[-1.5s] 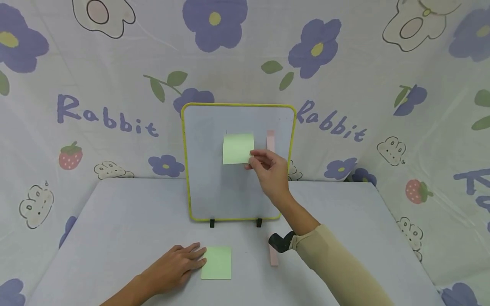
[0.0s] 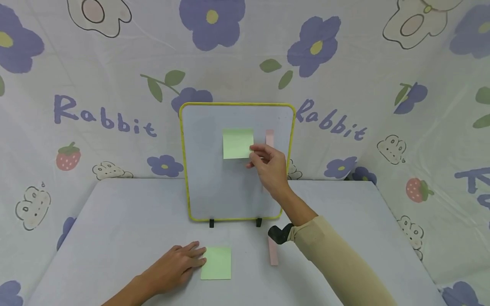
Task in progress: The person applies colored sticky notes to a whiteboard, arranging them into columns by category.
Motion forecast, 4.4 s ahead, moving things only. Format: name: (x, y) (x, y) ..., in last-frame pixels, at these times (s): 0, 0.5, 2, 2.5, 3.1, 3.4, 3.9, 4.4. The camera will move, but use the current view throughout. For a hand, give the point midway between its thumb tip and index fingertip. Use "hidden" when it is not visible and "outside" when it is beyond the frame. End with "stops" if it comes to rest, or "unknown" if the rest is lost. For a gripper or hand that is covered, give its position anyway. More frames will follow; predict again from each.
left hand: (210, 253) (210, 190) (228, 147) stops
right hand: (254, 152) (254, 153) (243, 150) (243, 148) (258, 146) (260, 148) stops

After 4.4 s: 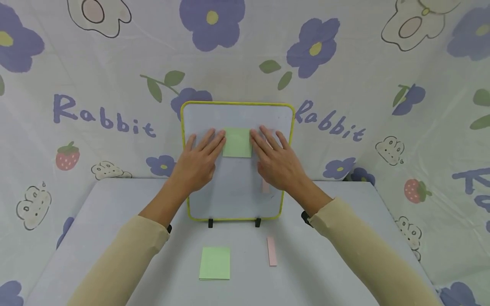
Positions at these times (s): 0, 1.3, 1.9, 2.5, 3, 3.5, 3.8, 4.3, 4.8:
green square sticky note: (215, 263) (215, 263) (215, 263) (215, 263) (215, 261) (214, 258) (214, 258) (214, 256) (213, 253)
left hand: (225, 150) (204, 234) (208, 250) stops
right hand: (258, 150) (239, 229) (231, 256) (229, 261) (231, 257) (230, 255) (230, 252) (229, 247) (230, 243)

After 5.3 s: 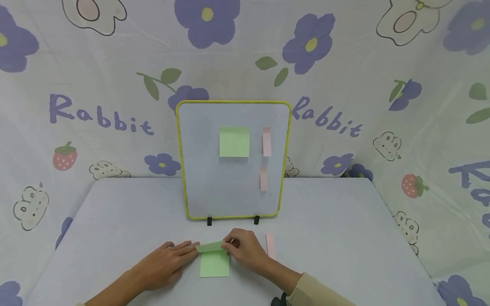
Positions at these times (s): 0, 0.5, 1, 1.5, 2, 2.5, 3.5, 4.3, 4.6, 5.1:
green square sticky note: (211, 247) (214, 241) (217, 222) (224, 202) (231, 184) (233, 181) stops
left hand: (202, 248) (205, 251) (205, 251) (206, 249) (205, 249) (205, 249) (207, 249) (223, 184) stops
right hand: (228, 237) (229, 230) (233, 216) (242, 196) (248, 183) (250, 183) (250, 183) (250, 183) (250, 182) (237, 182)

